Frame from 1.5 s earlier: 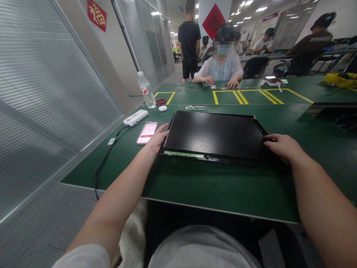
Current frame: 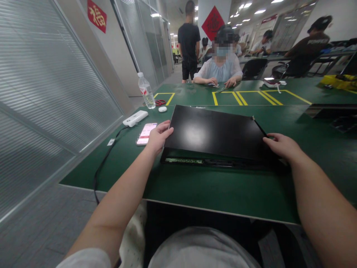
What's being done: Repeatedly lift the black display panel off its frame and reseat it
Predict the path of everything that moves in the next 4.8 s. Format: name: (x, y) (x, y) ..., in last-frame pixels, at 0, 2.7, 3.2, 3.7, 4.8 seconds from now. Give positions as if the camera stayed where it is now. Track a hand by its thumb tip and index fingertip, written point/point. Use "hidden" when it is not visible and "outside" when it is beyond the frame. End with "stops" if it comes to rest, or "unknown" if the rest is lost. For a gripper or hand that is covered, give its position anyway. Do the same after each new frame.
black display panel: (215, 131) (300, 124) (299, 125) stops
left hand: (176, 129)/(173, 127) (173, 137)/(175, 136) stops
right hand: (263, 139)/(265, 138) (308, 136)/(318, 137) unknown

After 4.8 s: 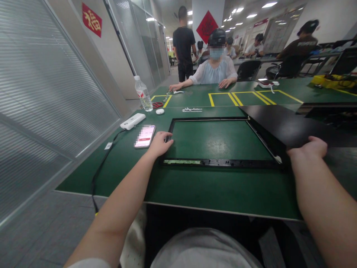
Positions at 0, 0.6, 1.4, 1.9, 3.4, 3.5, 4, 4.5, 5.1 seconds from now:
black display panel: (290, 125) (271, 113) (211, 128) (208, 129) (211, 133) (211, 133) (213, 135) stops
left hand: (172, 141)/(172, 136) (169, 133)/(169, 130) (155, 125)/(158, 119) (158, 129)/(163, 121) (169, 134)/(173, 128) (170, 134)/(173, 128) (170, 136)/(174, 130) (171, 136)/(174, 131) (175, 136)/(174, 132)
right hand: (304, 135)/(309, 133) (303, 125)/(304, 120) (265, 131)/(259, 131) (264, 132)/(267, 130) (266, 132)/(266, 135) (266, 132)/(266, 135) (265, 133)/(266, 137) (263, 135)/(265, 137) (263, 136)/(263, 138)

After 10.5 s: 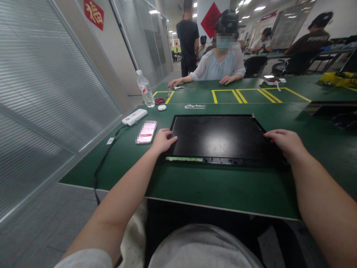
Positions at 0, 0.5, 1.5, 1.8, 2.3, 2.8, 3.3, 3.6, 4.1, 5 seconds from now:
left hand: (176, 138)/(174, 135) (176, 138)/(174, 135) (172, 137)/(173, 132) (170, 138)/(174, 133) stops
right hand: (264, 135)/(265, 136) (262, 136)/(263, 138) (259, 137)/(257, 135) (254, 141)/(252, 136) (255, 140)/(251, 138) (264, 135)/(260, 134) (263, 138)/(260, 135) (260, 139)/(257, 136) stops

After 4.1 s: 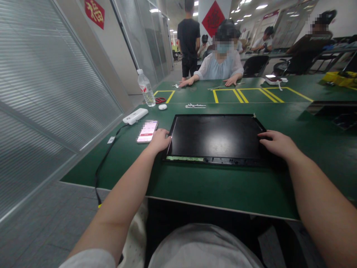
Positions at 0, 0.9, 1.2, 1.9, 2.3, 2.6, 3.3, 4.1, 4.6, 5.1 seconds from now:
black display panel: (218, 136) (218, 136) (217, 136) (217, 134) (215, 134) (214, 134) (214, 133) (217, 127) (229, 128) (265, 117)
left hand: (170, 137)/(171, 135) (169, 138)/(169, 138) (168, 136)/(169, 138) (172, 132)/(168, 130) (174, 130)/(170, 125) (175, 129)/(174, 125) (175, 129)/(176, 123) (173, 127)/(173, 117) (168, 127)/(172, 118) (176, 135)/(173, 125)
right hand: (260, 140)/(257, 136) (260, 140)/(257, 137) (260, 140)/(257, 137) (259, 141)/(256, 136) (258, 141)/(256, 137) (258, 140)/(255, 137) (258, 140)/(254, 137) (264, 132)/(264, 133) (287, 123)/(277, 129) (305, 123)/(303, 121)

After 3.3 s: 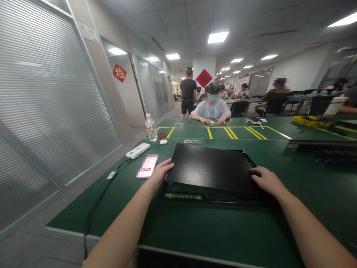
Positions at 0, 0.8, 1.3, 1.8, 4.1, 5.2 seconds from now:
black display panel: (211, 168) (213, 163) (222, 164) (252, 154) hidden (279, 156)
left hand: (175, 164)/(176, 158) (173, 164)/(174, 153) (169, 163)/(173, 154) (175, 170)/(173, 160) (172, 174)/(175, 166) (171, 175)/(177, 167)
right hand: (253, 175)/(249, 171) (255, 167)/(256, 168) (270, 161)/(264, 165) (284, 161)/(282, 159) unknown

